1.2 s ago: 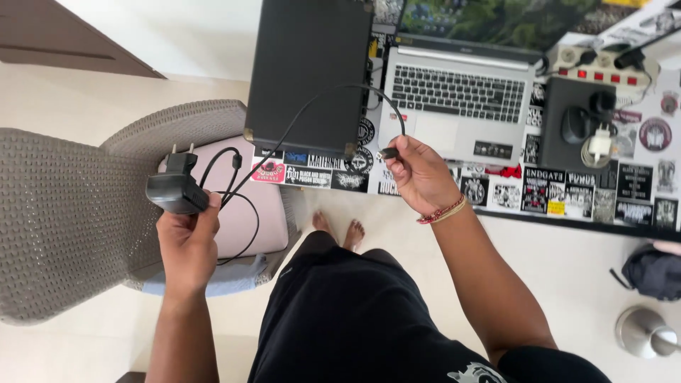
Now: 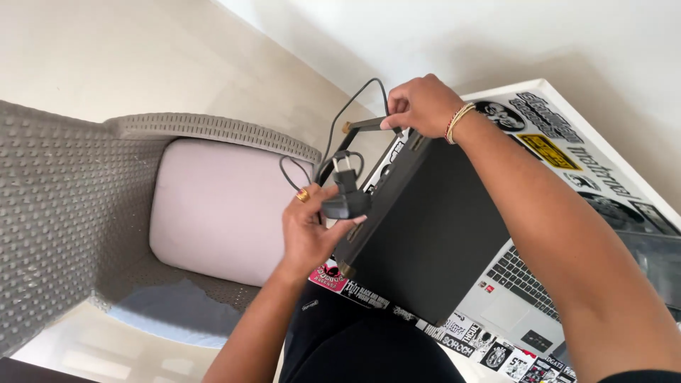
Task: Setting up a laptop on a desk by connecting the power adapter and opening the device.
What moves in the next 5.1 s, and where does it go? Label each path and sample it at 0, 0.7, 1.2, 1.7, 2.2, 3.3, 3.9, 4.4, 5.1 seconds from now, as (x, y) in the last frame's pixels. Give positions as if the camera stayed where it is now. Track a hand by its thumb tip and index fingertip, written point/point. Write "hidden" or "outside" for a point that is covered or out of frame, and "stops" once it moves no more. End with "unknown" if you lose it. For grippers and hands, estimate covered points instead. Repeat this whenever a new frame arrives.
black power adapter with cable: (346, 202) (378, 227) (380, 221) (377, 223) (368, 214) outside outside outside outside
left hand: (360, 219)/(338, 191) (391, 226)/(365, 210) (384, 224)/(366, 210) (384, 224)/(365, 211) (373, 221)/(358, 212) (566, 18)/outside outside outside outside
right hand: (387, 127)/(394, 121) (371, 164)/(379, 158) (373, 163)/(381, 156) (374, 165)/(380, 159) (406, 129)/(405, 120) outside outside outside outside

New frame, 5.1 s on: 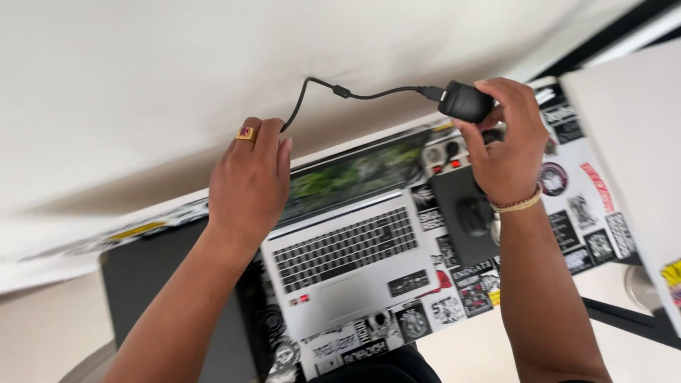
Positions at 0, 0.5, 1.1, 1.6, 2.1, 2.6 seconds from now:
black power adapter with cable: (466, 102) (580, 78) (552, 49) (546, 36) (539, 84) (533, 123)
left hand: (285, 143)/(280, 131) (497, 99)/(510, 59) (524, 63)/(517, 53) (503, 49)/(514, 44) (518, 45)/(528, 54) (596, 64)/(596, 63)
right hand: (459, 108)/(481, 82) (574, 86)/(596, 63) (538, 125)/(542, 115) (524, 117)/(519, 121) (529, 108)/(523, 115) (524, 119)/(532, 148)

